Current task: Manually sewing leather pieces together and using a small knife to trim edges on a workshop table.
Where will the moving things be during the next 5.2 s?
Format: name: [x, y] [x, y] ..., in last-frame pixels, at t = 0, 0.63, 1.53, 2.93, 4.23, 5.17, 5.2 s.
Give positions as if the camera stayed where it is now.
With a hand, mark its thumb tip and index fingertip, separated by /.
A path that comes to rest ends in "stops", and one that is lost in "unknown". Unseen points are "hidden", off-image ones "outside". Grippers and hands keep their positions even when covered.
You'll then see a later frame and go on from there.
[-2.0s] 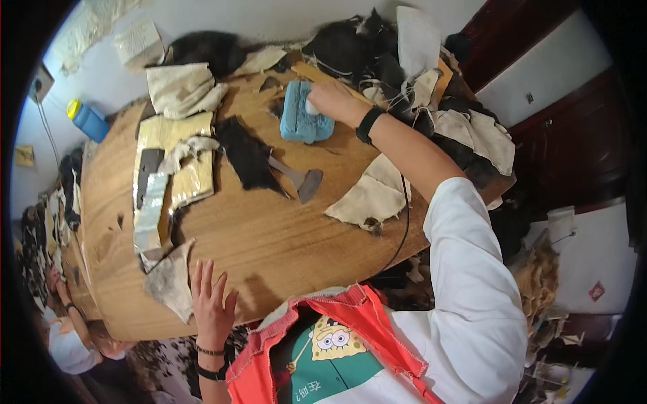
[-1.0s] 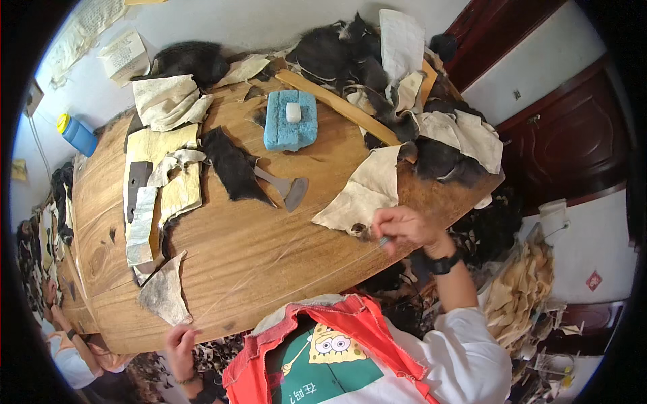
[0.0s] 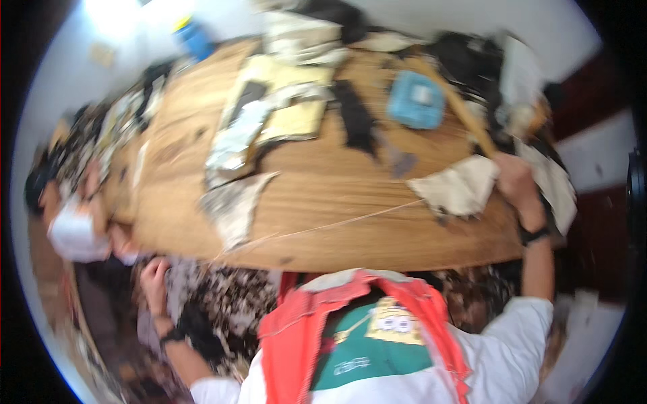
needle and pale thread: [323, 226] [307, 201] [310, 178] [314, 170] [304, 171] [349, 196] [353, 194]
left hand: [164, 264]/[168, 266] [181, 201]/[174, 200] [233, 193]/[228, 179] [222, 190]/[221, 185] [221, 184]/[221, 183] stops
right hand: [500, 169]/[498, 163] [408, 106]/[409, 105] [251, 182]/[255, 175] [229, 179]/[229, 177] [224, 189]/[220, 178] [528, 269]/[528, 268] [541, 273]/[541, 273]

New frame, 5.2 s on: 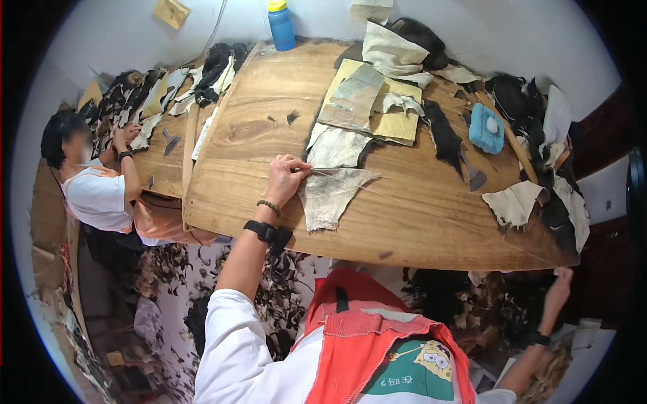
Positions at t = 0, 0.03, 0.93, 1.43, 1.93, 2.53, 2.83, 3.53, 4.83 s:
needle and pale thread: [414, 206] [415, 206] [329, 194] [383, 248] [420, 239] [346, 189] [338, 195] [309, 197] [321, 170]
right hand: [560, 272]/[559, 272] [568, 278]/[567, 279] [339, 193]/[348, 198] [390, 268]/[398, 269] [339, 206]/[341, 201] [359, 176]/[367, 181] [344, 203]/[349, 203] [310, 210]/[313, 214] [328, 166]/[324, 166]

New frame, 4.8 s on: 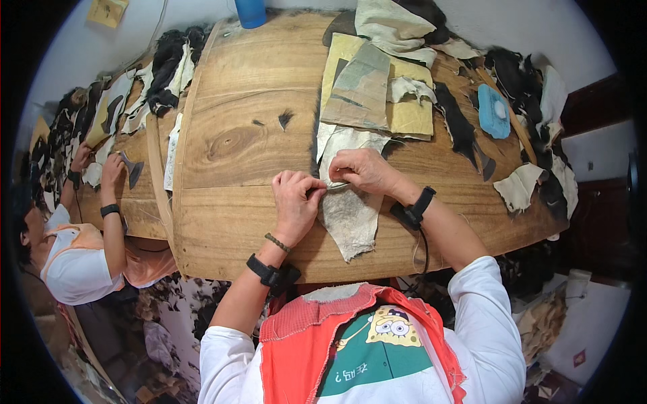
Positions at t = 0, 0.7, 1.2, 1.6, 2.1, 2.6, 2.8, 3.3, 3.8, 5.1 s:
triangular pale leather piece: [351, 217] [350, 223] [354, 205] [353, 211] [346, 214] [343, 214] [356, 202] [355, 209] [352, 208] [351, 203]
needle and pale thread: [333, 180] [323, 185] [412, 213] [421, 212] [337, 195] [336, 198] [326, 220] [336, 274] [365, 211] [333, 236]
right hand: [340, 174]/[335, 175] [331, 197]/[327, 185] [322, 275]/[321, 271] [545, 238]/[549, 240] [340, 198]/[349, 199] [338, 209]/[348, 210] [327, 243]/[333, 240] [346, 331]/[356, 319] [382, 223]/[389, 219] [342, 278]/[348, 274]

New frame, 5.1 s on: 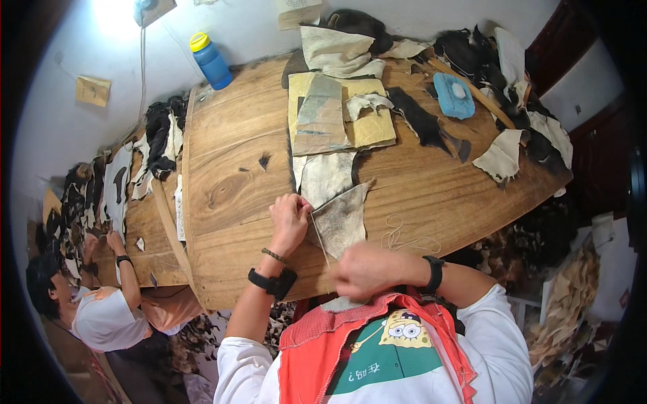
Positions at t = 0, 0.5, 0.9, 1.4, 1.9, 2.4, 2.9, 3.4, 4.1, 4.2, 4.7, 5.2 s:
triangular pale leather piece: [340, 219] [333, 226] [341, 232] [337, 224] [343, 224] [343, 225] [340, 235] [345, 220] [345, 228] stops
needle and pale thread: [323, 249] [323, 222] [319, 227] [342, 250] [327, 258] [346, 246] [388, 233] [392, 226] [418, 140] [416, 136] [417, 142] [415, 134]
left hand: [310, 207]/[306, 206] [310, 214]/[306, 208] [327, 241]/[331, 226] [305, 208]/[308, 205] [309, 214]/[320, 217] [310, 215]/[310, 222] [342, 237]/[306, 208] [346, 233]/[316, 210] [332, 208]/[328, 201] [332, 208]/[328, 201] [331, 204]/[329, 197] [334, 207]/[329, 204]
right hand: [339, 284]/[346, 281] [327, 230]/[333, 231] [319, 220]/[323, 224] [353, 263]/[362, 262] [342, 294]/[351, 286] [382, 265]/[390, 264] [337, 210]/[339, 214] [367, 184]/[373, 177] [341, 197]/[339, 186] [345, 199]/[344, 189] [346, 196]/[349, 195] [343, 196]/[347, 190]

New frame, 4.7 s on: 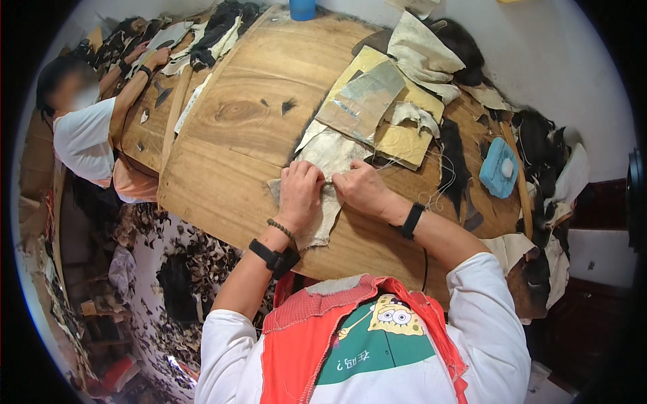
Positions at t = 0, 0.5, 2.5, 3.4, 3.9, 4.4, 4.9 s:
needle and pale thread: [437, 184] [440, 175] [433, 178] [413, 216] [415, 242] [385, 243] [308, 220]
right hand: [339, 185]/[343, 186] [336, 183]/[344, 180] [331, 183]/[330, 166] [510, 264]/[512, 259] [347, 197]/[356, 201] [383, 253]/[393, 255] [295, 261]/[297, 262]

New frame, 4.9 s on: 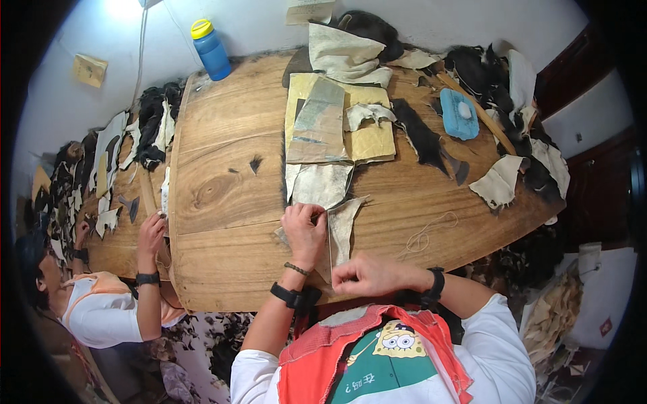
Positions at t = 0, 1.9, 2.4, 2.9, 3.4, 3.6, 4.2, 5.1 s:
triangular pale leather piece: [334, 232] [322, 244] [317, 241] [313, 240] [309, 241] [309, 241] [309, 241] [313, 234]
needle and pale thread: [331, 252] [331, 220] [372, 254] [468, 181] [455, 183] [468, 161] stops
yellow folding pattern template: [335, 120] [335, 120] [335, 120] [335, 120] [335, 120] [333, 121] [323, 171] [318, 168]
wide-bladed leather knife: [457, 167] [457, 167] [457, 167] [457, 167] [457, 167] [457, 163] [455, 151] [320, 212]
left hand: [324, 213]/[321, 212] [327, 223]/[327, 219] [323, 216]/[326, 216] [307, 209]/[305, 189] [327, 185]/[292, 157] [304, 143]/[280, 129] [308, 264]/[319, 257] [294, 225]/[292, 224]
right hand: [340, 293]/[342, 292] [345, 231]/[349, 233] [411, 274]/[420, 272] [487, 111]/[486, 108] [458, 130]/[455, 127] [444, 155]/[443, 149] [455, 160]/[467, 148] [304, 220]/[302, 215]

